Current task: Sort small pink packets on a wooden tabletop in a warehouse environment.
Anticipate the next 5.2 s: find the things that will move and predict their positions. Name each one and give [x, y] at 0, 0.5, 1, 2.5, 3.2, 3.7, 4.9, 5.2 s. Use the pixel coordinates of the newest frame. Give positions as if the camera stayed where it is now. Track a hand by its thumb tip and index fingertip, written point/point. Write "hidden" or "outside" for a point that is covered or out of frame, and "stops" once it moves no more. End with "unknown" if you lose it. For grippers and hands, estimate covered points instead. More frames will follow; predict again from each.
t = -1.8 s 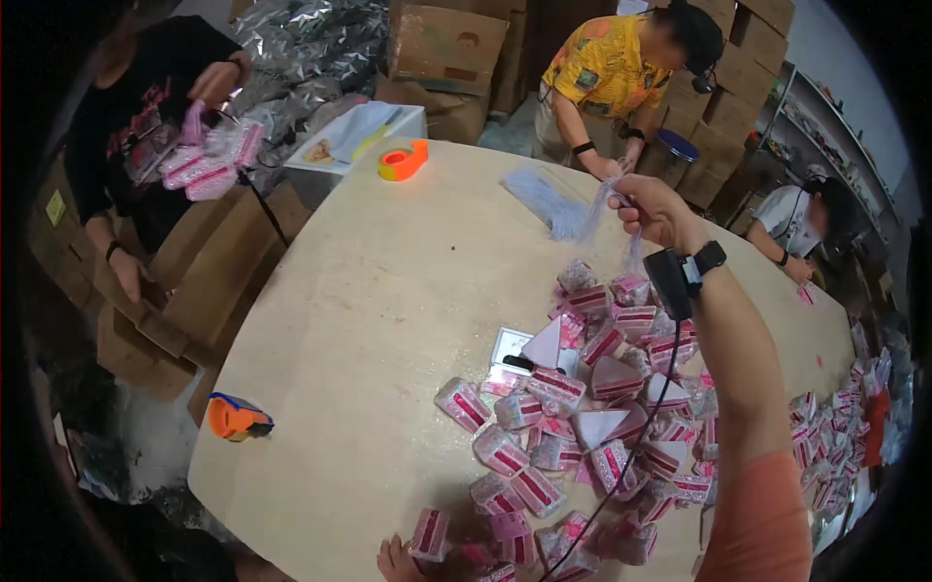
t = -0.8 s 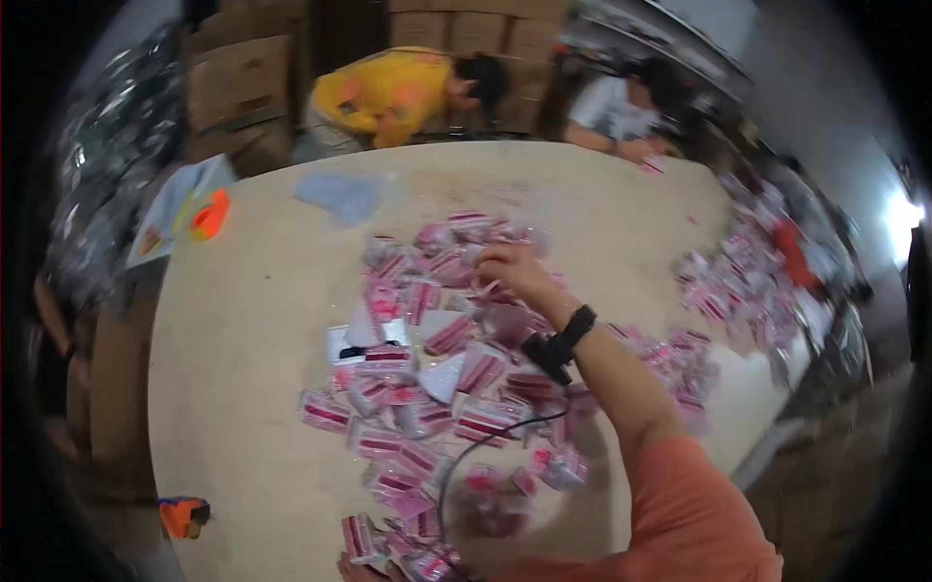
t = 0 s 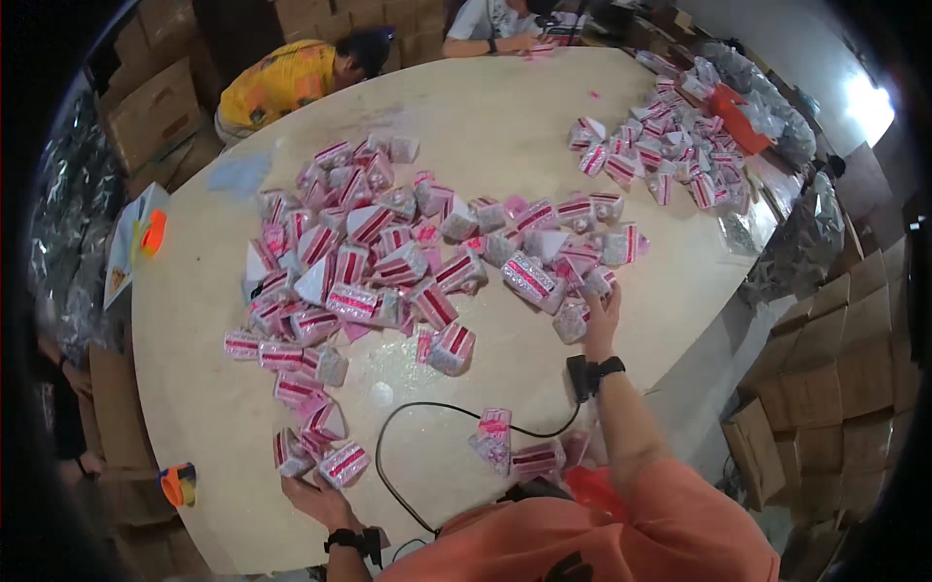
clear plastic strips: hidden hidden hidden hidden [546, 360] hidden hidden [292, 128]
left hand: [314, 477]/[293, 469] [321, 481]/[288, 468] [427, 564]/[438, 552] [493, 467]/[496, 462] [493, 473]/[495, 468] [495, 506]/[498, 504] outside outside/[379, 577]
right hand: [596, 291]/[612, 278] [475, 260]/[481, 245] [544, 382]/[528, 368] [564, 384]/[565, 380] [565, 347]/[563, 347] [609, 377]/[608, 374] [497, 224]/[505, 228] [292, 119]/[305, 124]

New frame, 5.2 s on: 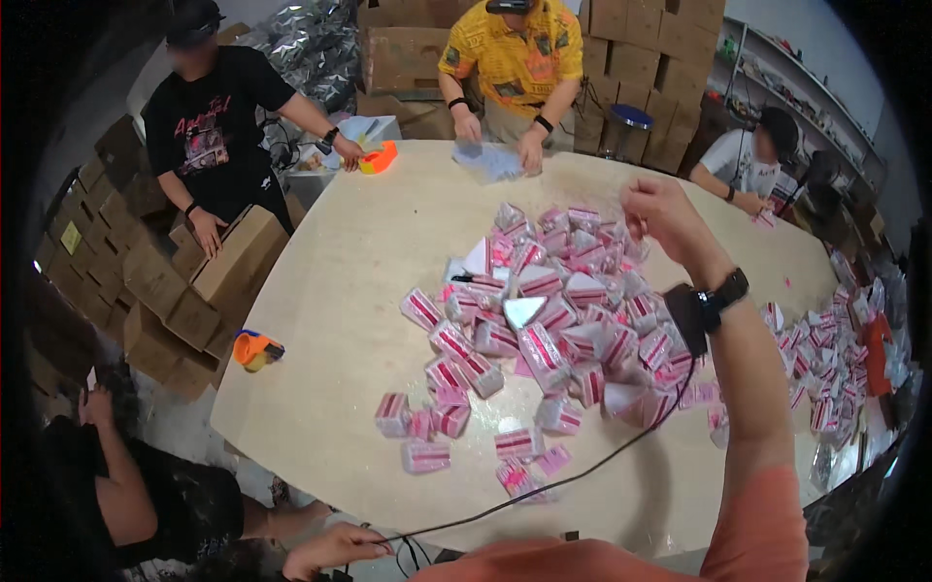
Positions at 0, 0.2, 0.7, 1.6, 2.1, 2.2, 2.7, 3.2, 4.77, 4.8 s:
clear plastic strips: [617, 204] [557, 132] [519, 135] [521, 142] hidden hidden hidden hidden hidden hidden
heap of pink cake-slice packets: [553, 313] [553, 313] [553, 313] [553, 313] [553, 313] [553, 313] [553, 313] [561, 329] [553, 341] [553, 341]
left hand: [386, 555]/[390, 553] [387, 530]/[400, 525] [406, 479]/[409, 483] [418, 450]/[431, 446] [437, 509]/[446, 510] [454, 527]/[461, 529] [552, 531]/[555, 518] [532, 485]/[531, 465] [563, 504]/[559, 488] [555, 509]/[551, 494]
right hand: [621, 197]/[628, 209] [568, 124]/[576, 130] [524, 124]/[529, 127] [519, 133]/[520, 135] [733, 327]/[728, 331] [761, 399]/[758, 401] [759, 409]/[768, 404] [661, 396]/[683, 376] [688, 397]/[693, 377] [693, 406]/[698, 387]

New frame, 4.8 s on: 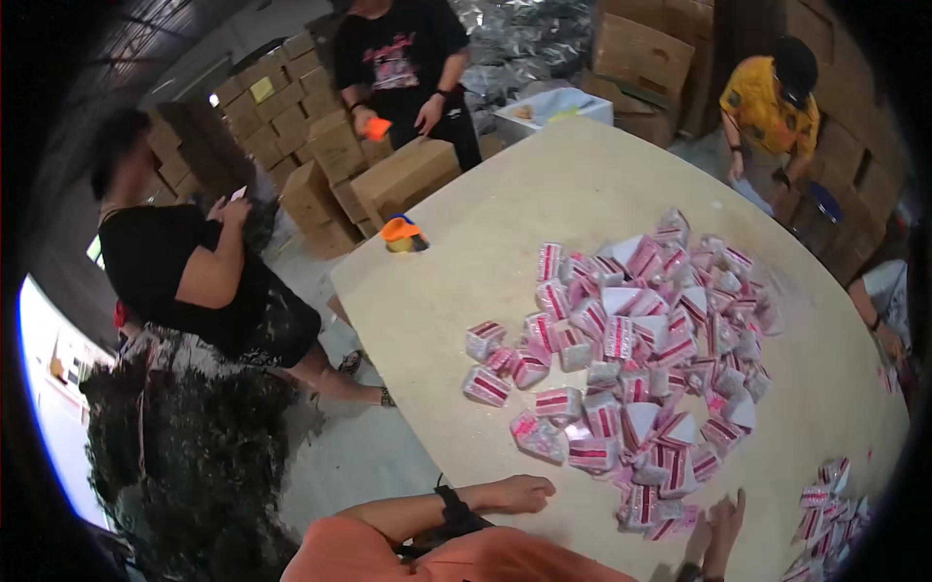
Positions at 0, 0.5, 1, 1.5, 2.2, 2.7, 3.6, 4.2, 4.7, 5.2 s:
wrapped cake-slice packet with pink tag: [540, 438] [540, 438] [508, 425] [510, 356] [521, 346] [521, 346] [521, 346] [521, 346] [521, 346] hidden
pink striped cake-slice packet: [486, 386] [484, 381] [501, 376] [510, 314] hidden hidden hidden hidden hidden hidden
heap of pink cake-slice packets: [648, 349] [640, 359] [642, 349] [648, 336] [639, 329] [628, 312] [617, 311] [623, 310] [613, 309] [613, 313]
left hand: [543, 504]/[552, 490] [486, 398]/[468, 377] [503, 390]/[501, 380] [500, 333]/[496, 323] [605, 529]/[643, 508] [611, 443]/[632, 416] [556, 462]/[575, 439] [553, 464]/[574, 440] [558, 465]/[576, 442] [566, 458]/[581, 436]
right hand: [724, 504]/[740, 492] [658, 499]/[686, 490] [589, 438]/[618, 444] [579, 373]/[607, 356] [762, 432]/[768, 429] [706, 357]/[718, 349] [786, 329]/[794, 326] [726, 299]/[743, 294] [710, 352]/[722, 335] [695, 377]/[694, 368]

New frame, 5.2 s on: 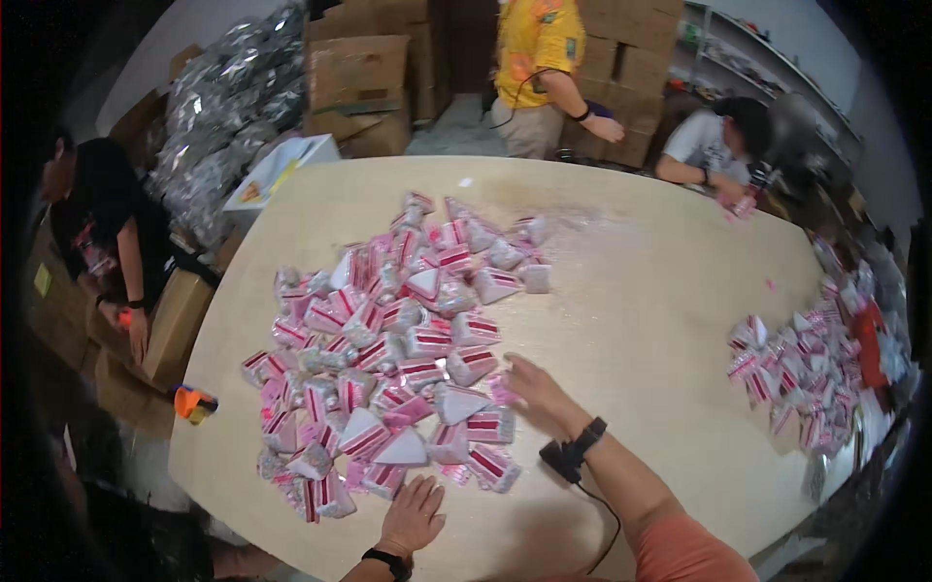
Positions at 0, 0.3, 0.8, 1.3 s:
left hand: [444, 517]/[441, 490] [442, 514]/[439, 488] [429, 530]/[428, 511] [297, 514]/[283, 500]
right hand: [506, 378]/[504, 361] [549, 460]/[551, 442] [562, 518]/[559, 510] [546, 542]/[539, 541]

